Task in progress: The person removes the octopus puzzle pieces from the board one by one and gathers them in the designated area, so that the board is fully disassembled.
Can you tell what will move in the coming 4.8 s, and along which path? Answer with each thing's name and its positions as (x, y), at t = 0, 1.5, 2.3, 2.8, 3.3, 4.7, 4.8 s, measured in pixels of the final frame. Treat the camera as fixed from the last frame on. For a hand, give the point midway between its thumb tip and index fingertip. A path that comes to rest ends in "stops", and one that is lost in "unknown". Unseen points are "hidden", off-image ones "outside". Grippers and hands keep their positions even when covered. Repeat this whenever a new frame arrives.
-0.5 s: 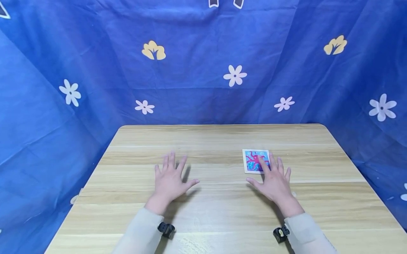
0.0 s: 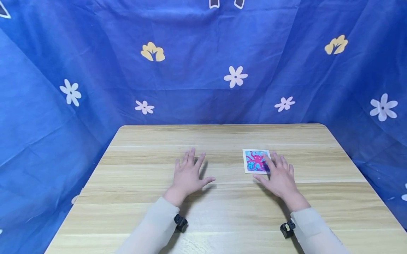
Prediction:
wooden octopus puzzle board: (257, 162) (257, 162) (257, 161) (257, 162) (251, 164) (233, 176) (230, 177)
blue and pink jigsaw piece: (249, 154) (249, 154) (249, 154) (249, 155) (243, 157) (224, 168) (222, 169)
blue and pink jigsaw piece: (256, 154) (256, 154) (257, 154) (256, 155) (250, 157) (232, 168) (230, 168)
light blue corner jigsaw piece: (263, 153) (263, 153) (264, 155) (264, 156) (258, 157) (240, 168) (238, 169)
right hand: (249, 165) (260, 165) (262, 167) (261, 168) (255, 170) (236, 182) (235, 183)

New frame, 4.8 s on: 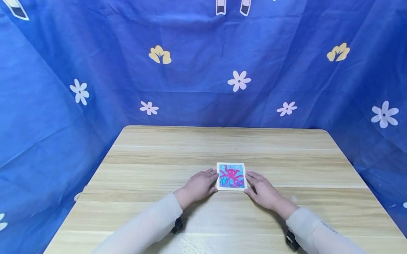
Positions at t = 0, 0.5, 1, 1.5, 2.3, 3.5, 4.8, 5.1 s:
wooden octopus puzzle board: (231, 176) (225, 181) (222, 186) (222, 188) (222, 192) stops
blue and pink jigsaw piece: (223, 169) (216, 173) (214, 177) (214, 179) stops
blue and pink jigsaw piece: (231, 168) (225, 172) (222, 177) (222, 178) stops
light blue corner jigsaw piece: (238, 169) (232, 173) (231, 177) (230, 179) stops
left hand: (207, 183) (200, 188) (197, 193) unknown
right hand: (235, 183) (229, 188) (228, 194) unknown

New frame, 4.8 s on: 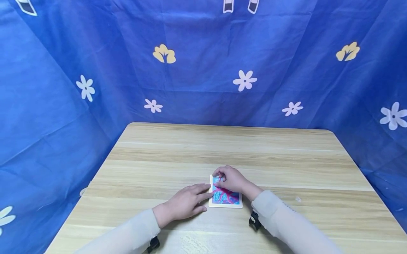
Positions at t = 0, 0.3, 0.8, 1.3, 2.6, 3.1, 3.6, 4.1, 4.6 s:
blue and pink jigsaw piece: (216, 180) (216, 180) (216, 181) (217, 180) (218, 179) (226, 176) (235, 176) (244, 178) (247, 178)
right hand: (204, 181) (203, 182) (203, 183) (203, 182) (208, 178) (216, 174) (226, 174) (234, 175) (236, 175)

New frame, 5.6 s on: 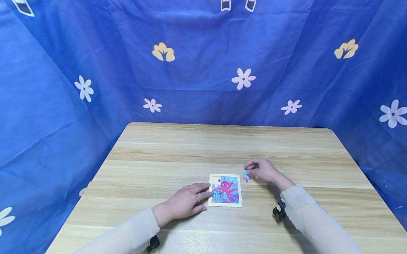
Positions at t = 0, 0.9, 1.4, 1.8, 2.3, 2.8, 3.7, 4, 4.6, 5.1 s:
blue and pink jigsaw piece: (225, 180) (225, 180) (225, 180) (225, 180) (223, 180) (224, 179) (224, 179) (225, 178) (231, 173) (241, 171)
right hand: (236, 171) (220, 173) (215, 176) (212, 179) (209, 182) (209, 183) (212, 179) (213, 178) (221, 171) (231, 168)

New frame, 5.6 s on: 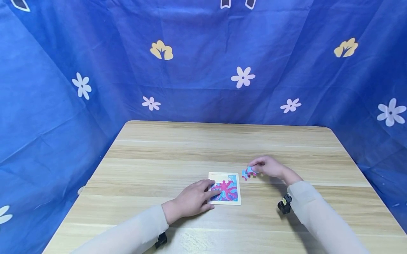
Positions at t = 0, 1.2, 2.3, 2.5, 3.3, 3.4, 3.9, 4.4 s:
blue and pink jigsaw piece: (251, 171) (260, 176) stops
left hand: (207, 200) (208, 200) (209, 200) (213, 199) (215, 197) stops
right hand: (241, 168) (250, 174) (244, 166) (239, 166) (224, 176) (224, 176) (224, 176) (221, 178)

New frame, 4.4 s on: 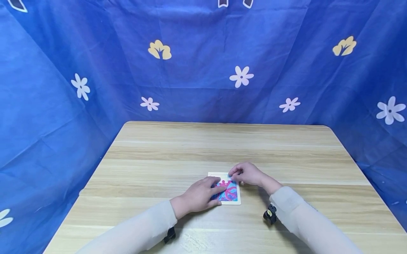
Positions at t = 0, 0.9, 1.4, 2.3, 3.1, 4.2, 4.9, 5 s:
light blue corner jigsaw piece: (231, 179) (232, 180) (231, 178) (238, 173) (256, 168) (274, 175) stops
right hand: (220, 178) (219, 182) (221, 178) (229, 170) (247, 166) (264, 173) stops

